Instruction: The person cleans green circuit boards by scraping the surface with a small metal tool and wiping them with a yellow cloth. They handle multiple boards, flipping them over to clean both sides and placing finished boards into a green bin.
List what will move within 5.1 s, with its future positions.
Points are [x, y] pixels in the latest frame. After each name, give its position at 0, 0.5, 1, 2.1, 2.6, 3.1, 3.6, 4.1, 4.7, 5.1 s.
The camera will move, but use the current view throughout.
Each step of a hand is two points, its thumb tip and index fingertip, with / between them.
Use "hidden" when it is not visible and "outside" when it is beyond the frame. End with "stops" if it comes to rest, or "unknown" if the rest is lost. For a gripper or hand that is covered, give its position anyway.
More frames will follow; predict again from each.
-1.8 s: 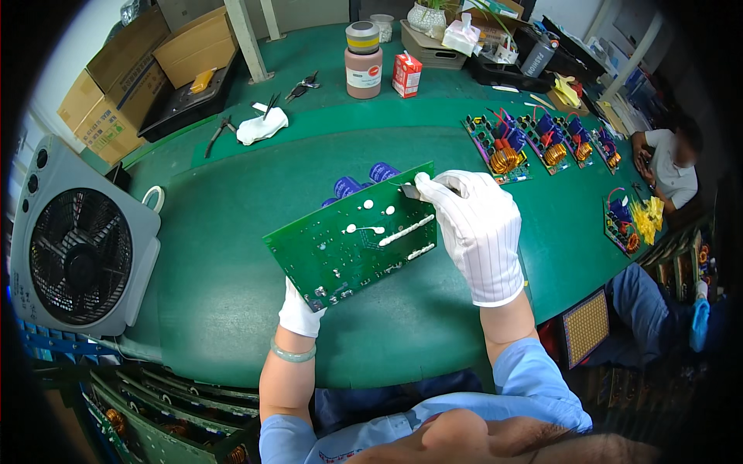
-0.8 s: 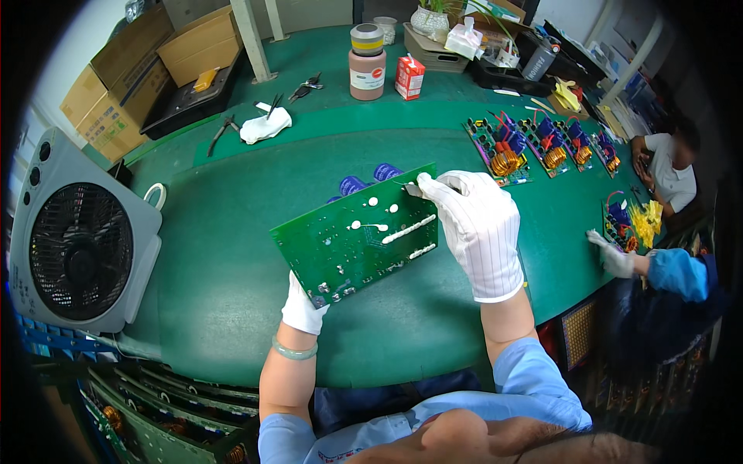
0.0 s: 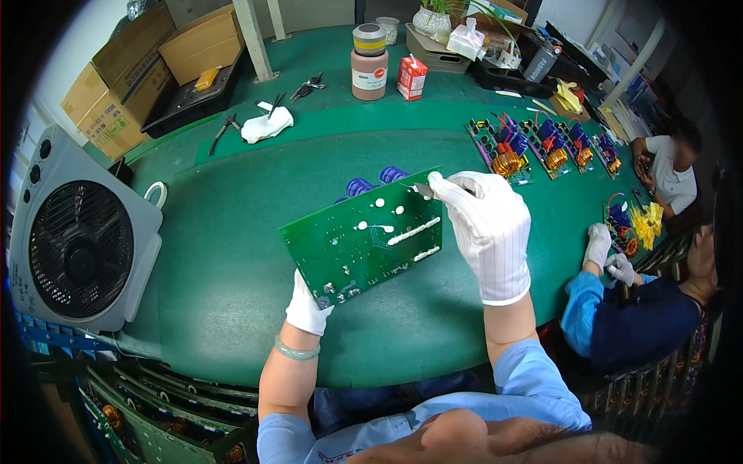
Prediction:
green circuit board with capacitors and coil: [365, 237] [364, 236] [364, 235] [363, 236] [365, 236] [365, 237] [365, 237] [365, 237] [358, 231] [324, 209]
small metal scraper blade: [425, 190] [420, 191] [420, 190] [419, 190] [425, 191] [421, 191] [422, 191] [421, 191] [420, 208] hidden
left hand: [321, 228]/[352, 213] [320, 225]/[353, 209] [322, 225]/[352, 210] [321, 227]/[353, 212] [322, 229]/[353, 212] [323, 229]/[353, 214] [323, 230]/[352, 213] [322, 230]/[352, 213] [315, 227]/[345, 209] [278, 216]/[310, 191]
right hand: [456, 201]/[436, 177] [449, 203]/[435, 178] [449, 204]/[435, 177] [448, 202]/[436, 176] [453, 202]/[439, 176] [452, 200]/[435, 178] [452, 200]/[435, 179] [450, 202]/[434, 176] [446, 216]/[431, 194] [427, 273]/[390, 255]

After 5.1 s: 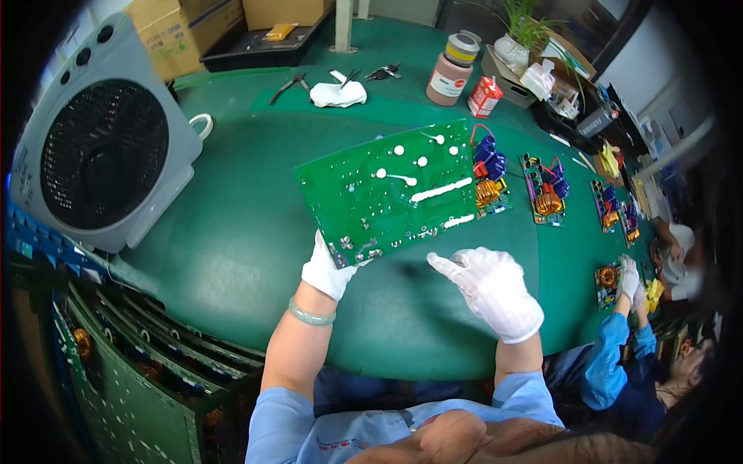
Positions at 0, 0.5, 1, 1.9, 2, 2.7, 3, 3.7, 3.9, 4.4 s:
green circuit board with capacitors and coil: [389, 190] [371, 180] [366, 174] [367, 173] [366, 174] [371, 176] [372, 178] [343, 156] [171, 157] hidden
small metal scraper blade: hidden hidden hidden [438, 262] [437, 262] [437, 260] [438, 261] [427, 248] [427, 238] [428, 231]
left hand: [342, 183]/[379, 169] [320, 187]/[353, 173] [328, 203]/[348, 190] [346, 208]/[351, 184] [343, 203]/[351, 180] unknown
right hand: [465, 279]/[439, 253] [418, 276]/[415, 252] [410, 289]/[416, 255] [425, 262]/[429, 251] [425, 261]/[429, 251] [426, 259]/[430, 250] [427, 260]/[431, 250] [418, 247]/[422, 238] [419, 240]/[422, 230] [424, 232]/[425, 225]

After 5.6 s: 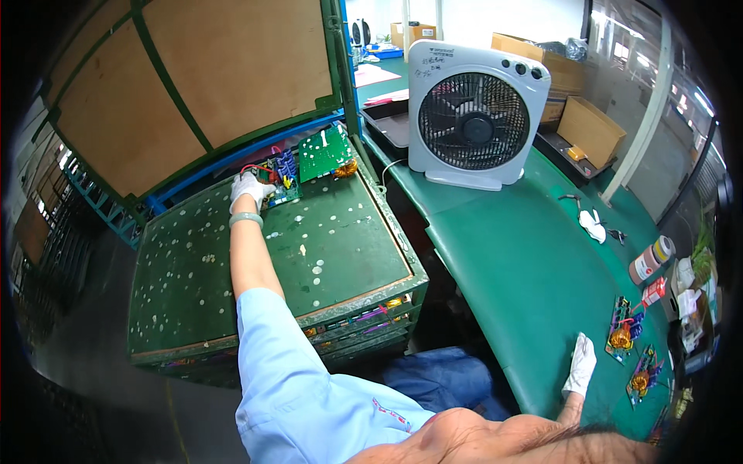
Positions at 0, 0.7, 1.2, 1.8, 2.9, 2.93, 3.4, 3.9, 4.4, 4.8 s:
small metal scraper blade: hidden hidden hidden [596, 394] [612, 361] [612, 362] [604, 360] [597, 363] [590, 361] [603, 347]
green circuit board with capacitors and coil: [623, 329] [623, 329] [623, 329] [623, 329] [597, 320] [596, 321] [570, 323] [563, 322] [568, 322] [570, 320]
left hand: [272, 188]/[249, 175] [589, 228]/[575, 218] [551, 315]/[545, 302] [582, 291]/[567, 301] [591, 316]/[600, 297] [591, 317]/[599, 297] [563, 310]/[571, 297] [562, 300]/[581, 294] [578, 313]/[587, 310] [569, 291]/[577, 293]
right hand: [582, 339]/[581, 335] [577, 359]/[580, 351] [537, 436]/[550, 431] [628, 386]/[634, 385] [611, 349]/[620, 341] [611, 350]/[620, 341] [595, 357]/[600, 338] [583, 365]/[585, 353] [579, 362]/[578, 355] [594, 355]/[585, 357]

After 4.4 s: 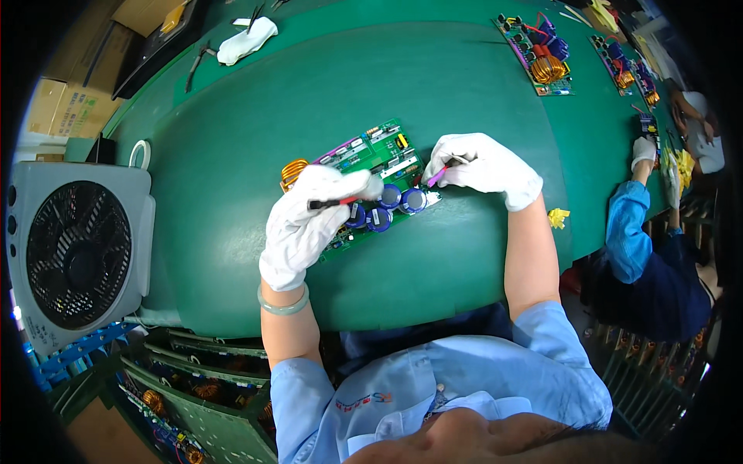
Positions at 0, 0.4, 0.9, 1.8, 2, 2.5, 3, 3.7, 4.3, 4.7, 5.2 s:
small metal scraper blade: [460, 160] [455, 132] [452, 133] [503, 96] [476, 90] [446, 117] [385, 180] [384, 186] [403, 188] [421, 174] [423, 165]
green circuit board with capacitors and coil: [366, 186] [362, 184] [358, 186] [362, 186] [360, 186] [375, 210] [403, 252] [403, 254] stops
left hand: [349, 212]/[357, 178] [303, 187]/[315, 171] [315, 231]/[335, 209] [321, 191]/[300, 151] [343, 205]/[300, 151] [342, 210]/[320, 169] [370, 232]/[365, 191] [374, 233]/[361, 192] [356, 229]/[357, 192] [349, 225]/[352, 191] [347, 229]/[351, 193]
right hand: [448, 180]/[435, 178] [456, 164]/[447, 172] [461, 162]/[454, 176] [473, 96]/[464, 90] [454, 98]/[445, 84] [426, 125]/[422, 120] [387, 207]/[407, 189] [383, 201]/[403, 191] [413, 205]/[431, 193] [433, 207]/[444, 189] [437, 200]/[453, 179]

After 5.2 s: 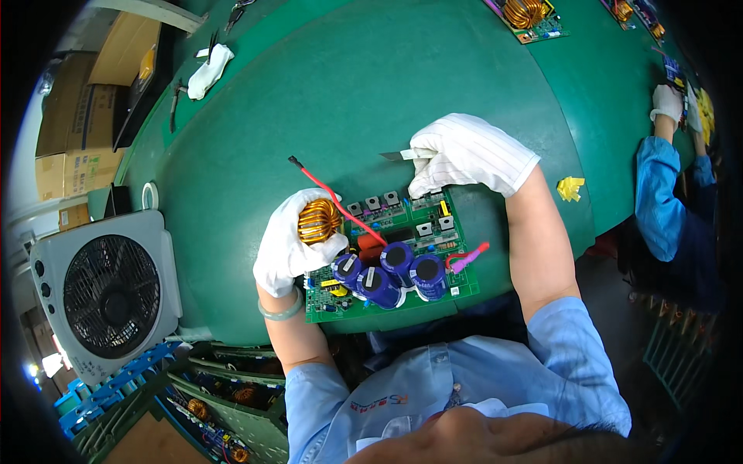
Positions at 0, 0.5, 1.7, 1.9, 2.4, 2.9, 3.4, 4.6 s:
small metal scraper blade: [397, 155] [396, 163] [408, 162] [445, 94] [465, 73] [458, 73] [454, 75] [470, 58]
green circuit board with capacitors and coil: [388, 252] [385, 256] [375, 232] [380, 220] [361, 174] stops
left hand: [331, 237]/[330, 200] [330, 239]/[327, 202] [338, 215]/[336, 193] [337, 210]/[325, 186] [269, 183]/[283, 174] [272, 186]/[290, 179] [271, 186]/[288, 177] [238, 191]/[243, 175]
right hand: [419, 192]/[435, 163] [412, 191]/[437, 167] [431, 196]/[431, 183] [410, 116]/[421, 115] [425, 94]/[432, 101] [421, 98]/[427, 98] [416, 98]/[423, 97] [429, 73]/[432, 74]

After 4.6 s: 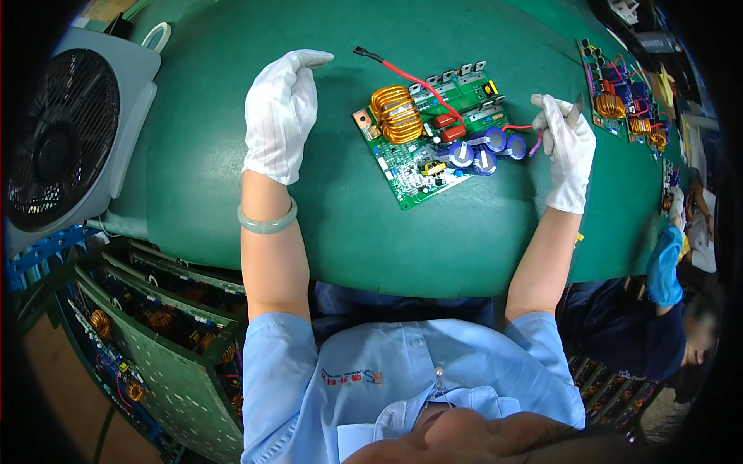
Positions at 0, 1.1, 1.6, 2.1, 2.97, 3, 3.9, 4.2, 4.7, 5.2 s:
small metal scraper blade: [576, 113] [565, 106] [575, 107] [570, 111] [573, 118] [572, 116] [547, 107] [548, 107] [552, 116] [546, 118]
green circuit board with capacitors and coil: [432, 133] [432, 133] [441, 132] [433, 130] [410, 84] [410, 84] [423, 96] [425, 100] [422, 106] [412, 105]
left hand: [305, 69]/[323, 56] [251, 48]/[259, 52] [414, 128]/[421, 104] [406, 138]/[408, 108] [338, 79]/[382, 73] [338, 79]/[381, 74] [359, 93]/[389, 96] [363, 93]/[390, 96] [362, 84]/[401, 90] [348, 81]/[384, 85]
right hand: [544, 99]/[537, 99] [536, 102]/[528, 99] [546, 94]/[541, 95] [546, 94]/[539, 95] [538, 107]/[519, 92] [536, 107]/[518, 92] [518, 117]/[508, 107] [519, 117]/[514, 108] [511, 124]/[510, 117] [512, 136]/[504, 124]

